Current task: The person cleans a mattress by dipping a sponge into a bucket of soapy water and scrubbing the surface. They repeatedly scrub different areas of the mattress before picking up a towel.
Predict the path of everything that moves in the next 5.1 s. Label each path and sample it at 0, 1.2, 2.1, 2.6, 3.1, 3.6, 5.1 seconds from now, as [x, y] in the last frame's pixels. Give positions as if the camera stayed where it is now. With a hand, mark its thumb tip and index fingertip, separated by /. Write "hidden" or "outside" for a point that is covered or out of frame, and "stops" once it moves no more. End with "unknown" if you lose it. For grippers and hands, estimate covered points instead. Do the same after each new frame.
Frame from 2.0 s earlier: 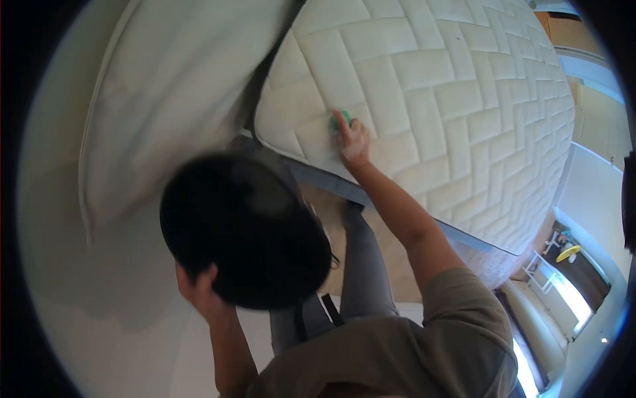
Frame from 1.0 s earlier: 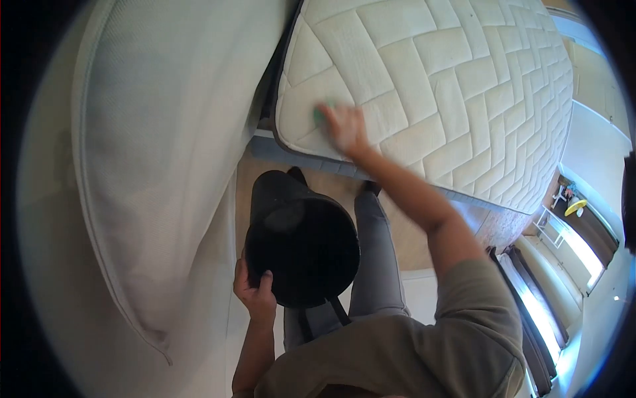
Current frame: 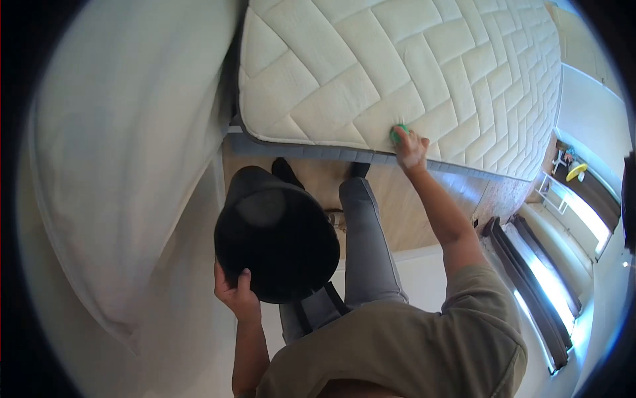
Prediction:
black plastic bucket: [275, 237] [305, 220] [256, 250] [256, 177] [241, 181] [254, 185] [270, 187]
green scrubbing sponge: [399, 134] [435, 135] [381, 93] [360, 83] [358, 8] outside [421, 0]
left hand: [247, 273]/[228, 248] [290, 267]/[263, 247] [252, 362]/[228, 337] [245, 265]/[216, 248] [213, 259]/[196, 244] [228, 262]/[202, 243] [237, 256]/[206, 242]
right hand: [387, 139]/[382, 127] [428, 137]/[426, 126] [386, 105]/[379, 99] [369, 97]/[363, 83] [366, 21]/[365, 13] outside [409, 6]/outside

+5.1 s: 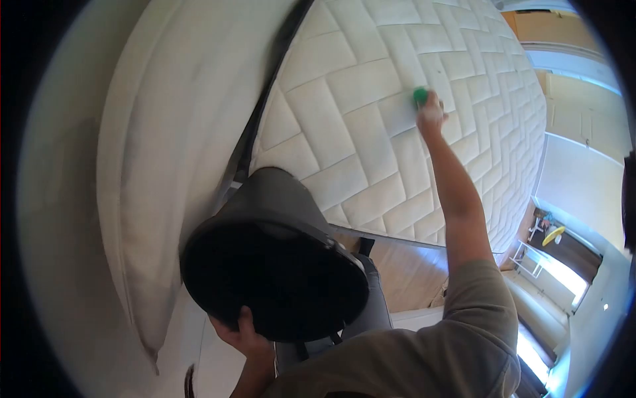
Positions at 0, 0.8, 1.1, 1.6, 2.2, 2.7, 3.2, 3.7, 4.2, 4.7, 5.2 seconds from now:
black plastic bucket: [274, 261] [273, 259] [275, 255] [272, 251] [269, 246] [276, 252] [335, 274] [431, 318] [472, 316] [496, 325] [449, 305]
green scrubbing sponge: [421, 98] [275, 100] [385, 65] [384, 61] [292, 102] [346, 156] [502, 267] [506, 324] [491, 323] hidden hidden
left hand: [242, 309]/[215, 292] [236, 307]/[211, 289] [235, 305]/[209, 288] [243, 305]/[211, 288] [235, 298]/[207, 278] [250, 303]/[222, 285] [306, 316]/[279, 308] [414, 344]/[417, 324] [458, 332]/[465, 317] [485, 331]/[499, 316] [416, 334]/[425, 308]
right hand: [410, 103]/[410, 95] [265, 114]/[266, 98] [346, 69]/[356, 58] [350, 66]/[350, 61] [260, 117]/[270, 100] [320, 168]/[325, 153] [505, 255]/[498, 261] [512, 324]/[503, 317] [497, 323]/[490, 317] [449, 276]/[455, 261] [379, 294]/[374, 283]

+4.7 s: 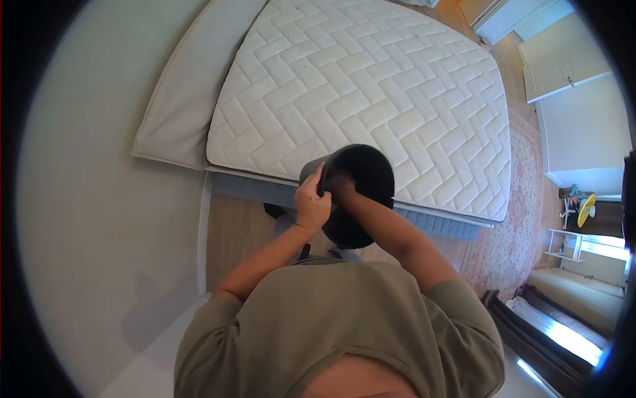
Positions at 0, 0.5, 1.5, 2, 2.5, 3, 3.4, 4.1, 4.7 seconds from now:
black plastic bucket: [352, 194] [246, 146] [209, 95] [208, 102] [210, 104] [204, 110] [205, 105] [287, 107] [307, 130]
green scrubbing sponge: hidden hidden [279, 63] [273, 60] [268, 70] [303, 71] [407, 122] [283, 115] hidden
left hand: [322, 192]/[322, 165] [218, 155]/[216, 135] [192, 97]/[186, 95] [192, 94]/[186, 100] [191, 98]/[185, 105] [185, 106]/[179, 111] [185, 107]/[181, 107] [261, 115]/[254, 100] [283, 137]/[278, 117]
right hand: [327, 185]/[333, 172] [246, 181]/[247, 178] [270, 69]/[273, 63] [262, 64]/[267, 58] [287, 59]/[279, 60] [289, 70]/[297, 68] [394, 118]/[403, 116] [267, 125]/[267, 117] [291, 155]/[289, 146]

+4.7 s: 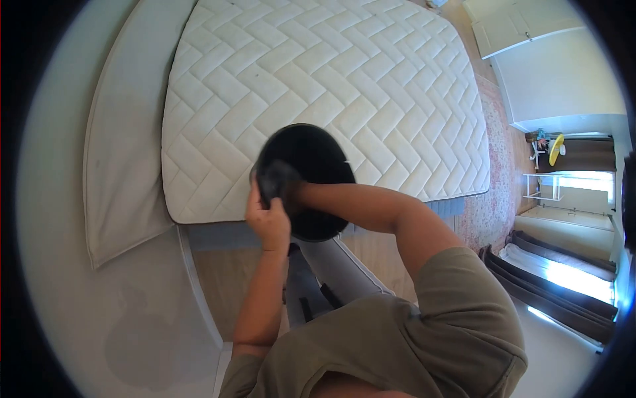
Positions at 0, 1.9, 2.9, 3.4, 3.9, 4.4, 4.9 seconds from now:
black plastic bucket: [304, 182] [210, 143] [224, 186] [216, 195] stops
green scrubbing sponge: hidden [320, 47] [327, 93] [338, 158] [312, 145] [300, 197] [339, 209]
left hand: [274, 198]/[259, 173] [192, 144]/[179, 148] [208, 197]/[192, 193] [203, 213]/[186, 207] [198, 223]/[187, 217] stops
right hand: [276, 198]/[269, 186] [311, 49]/[297, 50] [314, 99]/[318, 93] [327, 163]/[329, 154] [301, 149]/[303, 141] [294, 202]/[296, 196] [340, 210]/[347, 202]

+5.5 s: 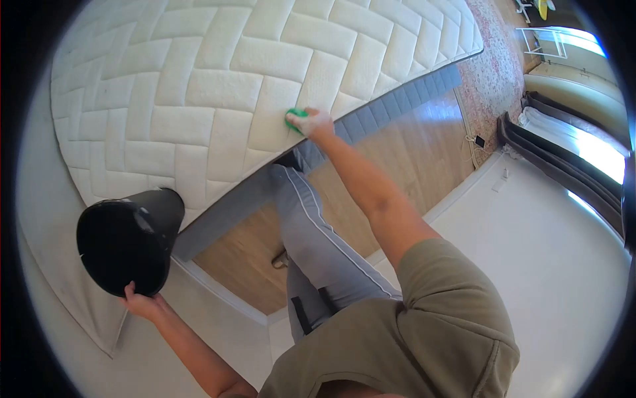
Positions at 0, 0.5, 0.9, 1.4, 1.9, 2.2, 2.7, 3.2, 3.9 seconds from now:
black plastic bucket: [128, 242] [231, 219] [360, 127] [273, 47] [117, 140] [115, 165] [116, 164] [117, 169] [120, 162]
green scrubbing sponge: [297, 119] [299, 113] [300, 107] [304, 94] [356, 27] [288, 94] [302, 85] [321, 65] [367, 39]
left hand: [129, 282]/[120, 280] [196, 269]/[160, 241] [316, 169]/[283, 120] [219, 93]/[182, 67] [91, 185]/[88, 181] [88, 212]/[88, 211] [91, 211]/[91, 212] [97, 215]/[96, 215] [98, 207]/[96, 209]
right hand: [287, 119]/[306, 114] [230, 226]/[215, 205] [292, 150]/[285, 135] [339, 90]/[325, 86] [357, 29]/[361, 20] [283, 113]/[280, 106] [301, 108]/[292, 100] [314, 87]/[311, 79] [348, 41]/[349, 37]

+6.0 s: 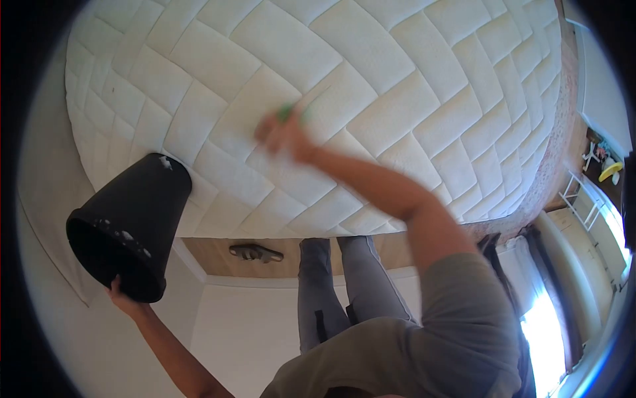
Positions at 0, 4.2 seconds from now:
green scrubbing sponge: [282, 119] [489, 91]
right hand: [275, 129]/[268, 129] [494, 89]/[487, 76]

